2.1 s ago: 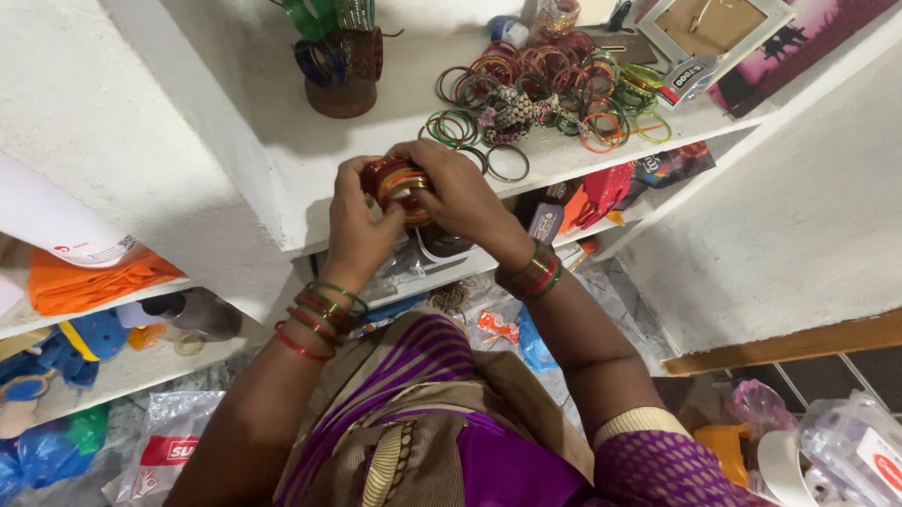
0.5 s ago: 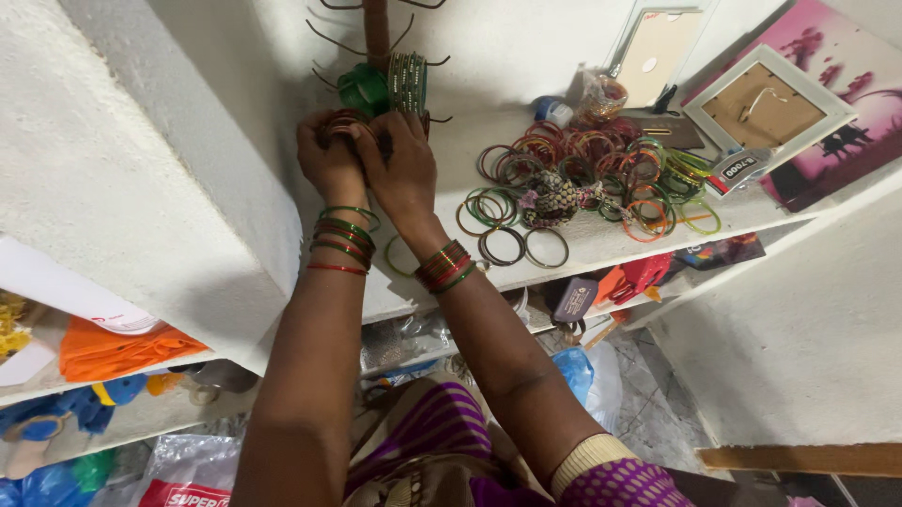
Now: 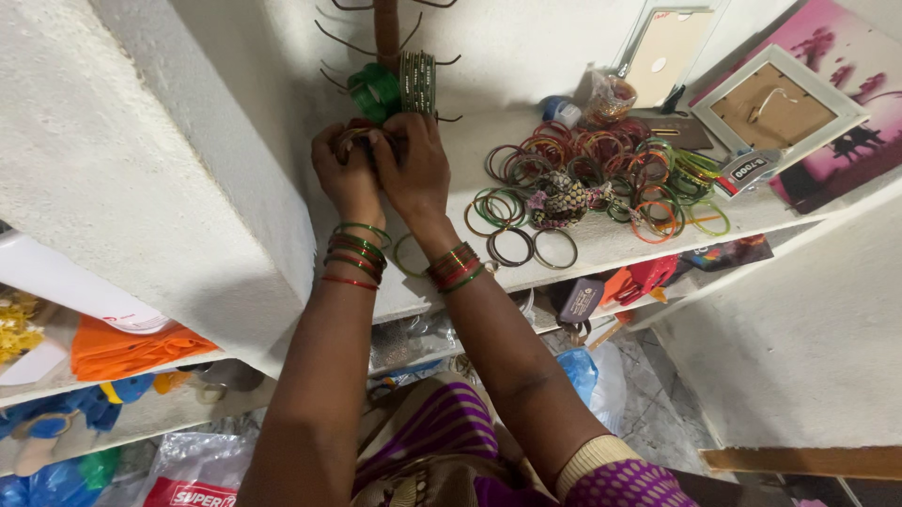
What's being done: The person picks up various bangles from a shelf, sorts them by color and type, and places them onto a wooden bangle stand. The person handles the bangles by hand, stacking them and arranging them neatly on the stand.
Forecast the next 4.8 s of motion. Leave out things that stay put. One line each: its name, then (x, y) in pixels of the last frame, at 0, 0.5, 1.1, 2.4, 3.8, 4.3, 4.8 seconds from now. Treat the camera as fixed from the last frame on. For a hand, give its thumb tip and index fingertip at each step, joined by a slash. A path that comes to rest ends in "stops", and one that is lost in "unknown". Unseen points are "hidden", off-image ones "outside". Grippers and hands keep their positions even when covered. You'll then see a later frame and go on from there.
red and orange bangle stack: (355, 138) (375, 140) (367, 143) (426, 155) (431, 146) (428, 146) (442, 159)
wooden bangle stand: (388, 73) (388, 73) (393, 92) (407, 97) (413, 92) (411, 93) (404, 97)
left hand: (360, 143)/(342, 123) (345, 147)/(325, 114) (314, 145)/(337, 119) (352, 158)/(379, 136) (387, 151)/(404, 142) (396, 151)/(406, 142) (326, 147)/(337, 126)
right hand: (376, 133)/(391, 129) (425, 121)/(409, 145) (413, 126)/(398, 166) (408, 213)/(446, 165) (416, 175)/(437, 152) (389, 179)/(425, 130) (396, 196)/(418, 145)

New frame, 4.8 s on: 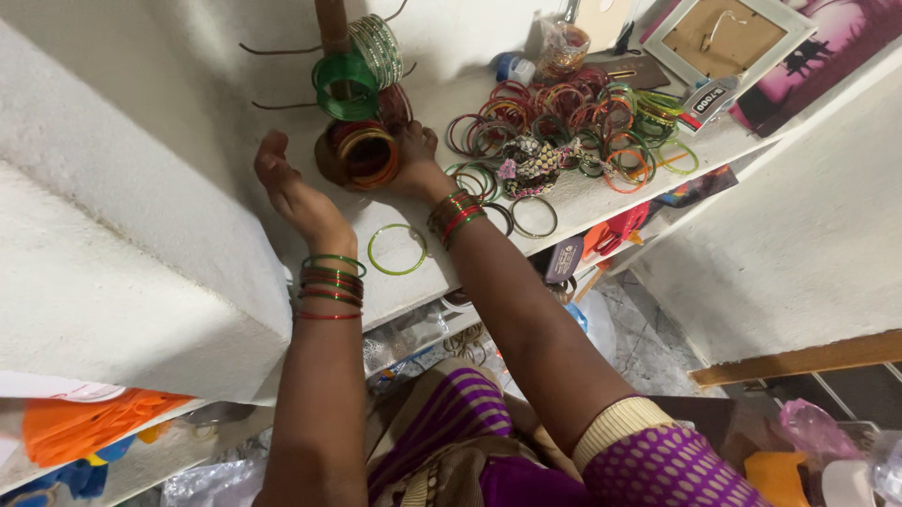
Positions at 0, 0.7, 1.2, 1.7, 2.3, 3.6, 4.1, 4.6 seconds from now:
wooden bangle stand: (342, 87) (350, 90) (348, 99) (351, 102) (342, 104) (343, 111) (353, 116) (365, 123)
left hand: (266, 159)/(274, 132) (326, 145)/(328, 133) (328, 159)/(306, 141) (345, 157)/(332, 144) (343, 167)/(324, 147) (358, 190)/(328, 151) (360, 185)/(323, 158) (349, 186)/(327, 163)
right hand: (356, 196)/(369, 136) (356, 197)/(374, 130) (363, 200)/(387, 130) (363, 194)/(370, 152) (366, 190)/(376, 146) (367, 201)/(371, 149) (374, 196)/(378, 166) (389, 208)/(406, 176)

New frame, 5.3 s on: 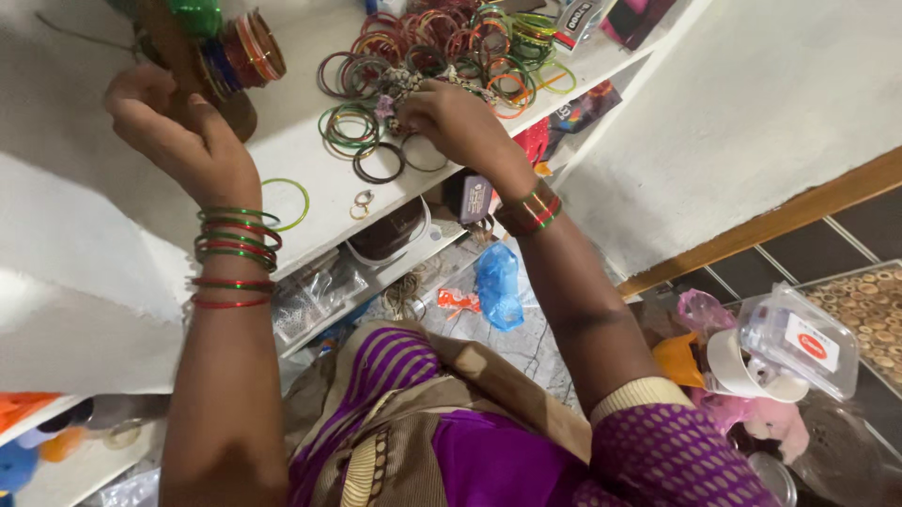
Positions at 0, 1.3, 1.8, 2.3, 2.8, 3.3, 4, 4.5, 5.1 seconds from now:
patterned cloth band: (416, 93) (327, 84) (210, 215) (197, 207) stops
left hand: (196, 119)/(167, 86) (412, 187)/(388, 151) (352, 164)/(293, 134) (356, 167)/(362, 136) (341, 150)/(353, 136) (332, 148)/(327, 132) (360, 137)/(351, 104) (371, 145)/(358, 131) (349, 85)/(340, 83)
right hand: (409, 121)/(403, 119) (363, 105)/(363, 67) (349, 128)/(323, 102) (452, 112)/(443, 96) (422, 121)/(404, 103) (388, 95)/(363, 76) (461, 76)/(452, 65) (413, 85)/(403, 83) (416, 104)/(404, 89)

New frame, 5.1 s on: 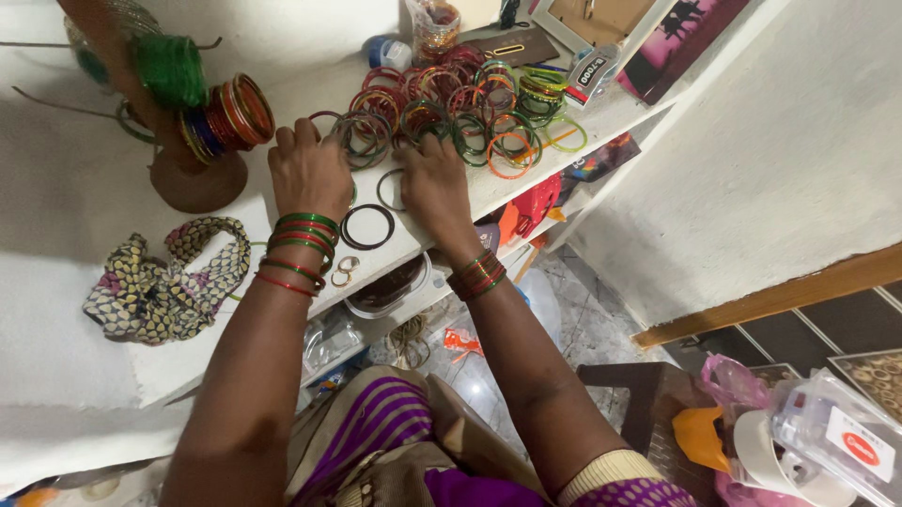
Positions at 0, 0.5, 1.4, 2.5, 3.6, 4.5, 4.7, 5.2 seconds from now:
multicolored metallic bangle stack: (358, 138) (351, 134) (363, 134) (364, 127) (360, 122) (428, 294) (442, 306) (433, 322)
left hand: (341, 153)/(333, 150) (355, 158)/(328, 142) (366, 149)/(352, 146) (368, 145)/(359, 131) (380, 132)/(368, 129) (427, 296)/(441, 285) (444, 320)/(447, 312) (447, 345)/(454, 331)
right hand: (408, 172)/(397, 156) (412, 173)/(389, 143) (411, 176)/(394, 149) (431, 162)/(422, 132) (438, 164)/(428, 129) (384, 251)/(397, 259) (389, 268)/(394, 283) (389, 291)/(386, 318)

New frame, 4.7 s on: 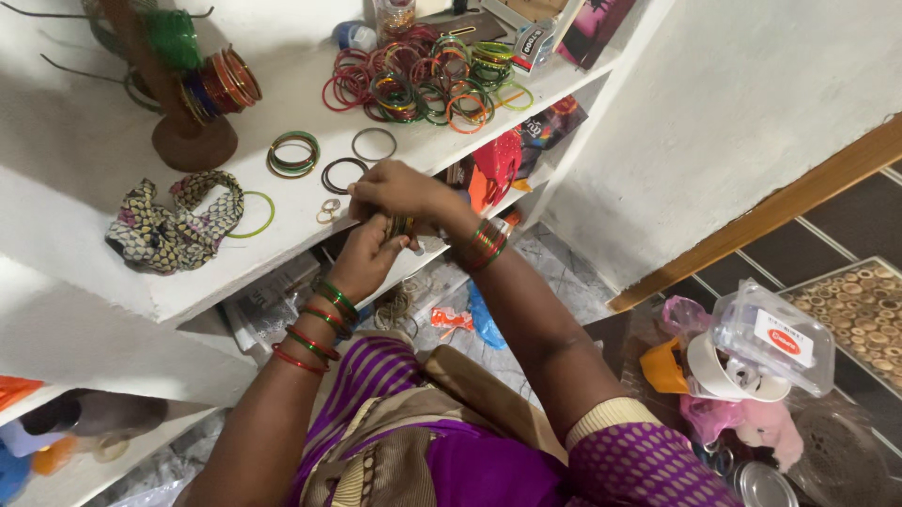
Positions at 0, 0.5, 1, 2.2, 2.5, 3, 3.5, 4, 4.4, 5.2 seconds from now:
multicolored metallic bangle stack: (399, 225) (390, 232) (363, 226) (308, 211) (268, 215) (253, 202) (100, 164) (107, 113) (105, 92) (145, 94)
left hand: (403, 241)/(405, 235) (405, 257)/(411, 247) (386, 260)/(390, 260) (299, 213)/(300, 194) (248, 204)/(257, 194) (243, 212)/(257, 206) (138, 157)/(116, 148) (44, 127)/(103, 113) (41, 101)/(113, 91) (73, 48)/(149, 68)
right hand: (348, 191)/(356, 211) (348, 204)/(349, 233) (356, 171)/(347, 216) (304, 194)/(296, 171) (270, 192)/(251, 175) (263, 175)/(246, 168) (246, 74)/(237, 67) (137, 138)/(126, 78) (130, 96)/(136, 76) (141, 86)/(162, 67)

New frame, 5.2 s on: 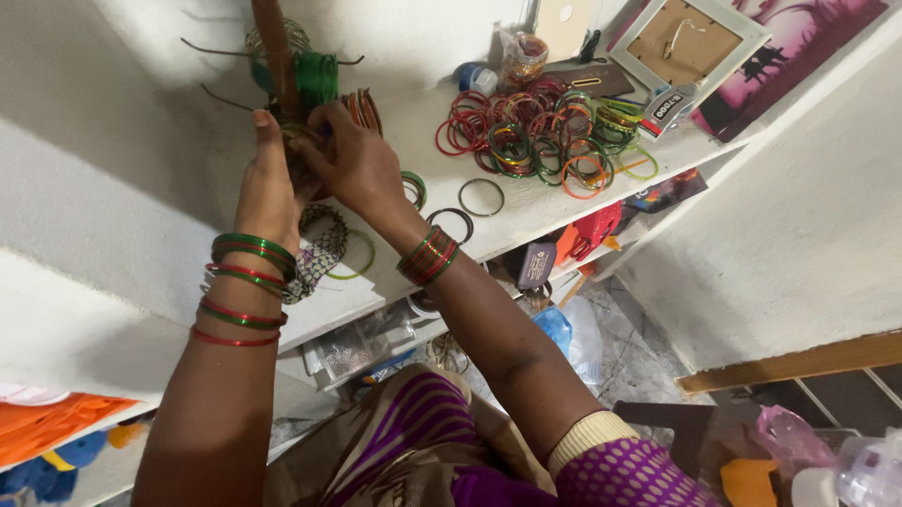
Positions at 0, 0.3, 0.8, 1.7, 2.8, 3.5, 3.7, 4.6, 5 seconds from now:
multicolored metallic bangle stack: (297, 146) (311, 161) stops
green and yellow bangle stack: (510, 149) (510, 149) (510, 149) (510, 149) (513, 162) (506, 169) (491, 166) (470, 136) (452, 127)
thin dark green bangles: (550, 163) (550, 163) (550, 163) (550, 163) (550, 171) (542, 176) (530, 176) (520, 191) (527, 182)
left hand: (255, 113)/(308, 123) (231, 161)/(263, 153) (410, 233)/(421, 216) (543, 194)/(560, 170) (538, 192)/(537, 153) (532, 190)/(531, 172) (524, 182)/(511, 163) (514, 153)/(497, 145) (491, 129)/(487, 136)
right hand: (299, 143)/(320, 124) (356, 142)/(359, 129) (510, 194)/(503, 184) (529, 208)/(535, 196) (564, 195)/(583, 160) (564, 188)/(573, 173) (562, 195)/(567, 179) (569, 186)/(566, 174) (569, 185)/(564, 175)

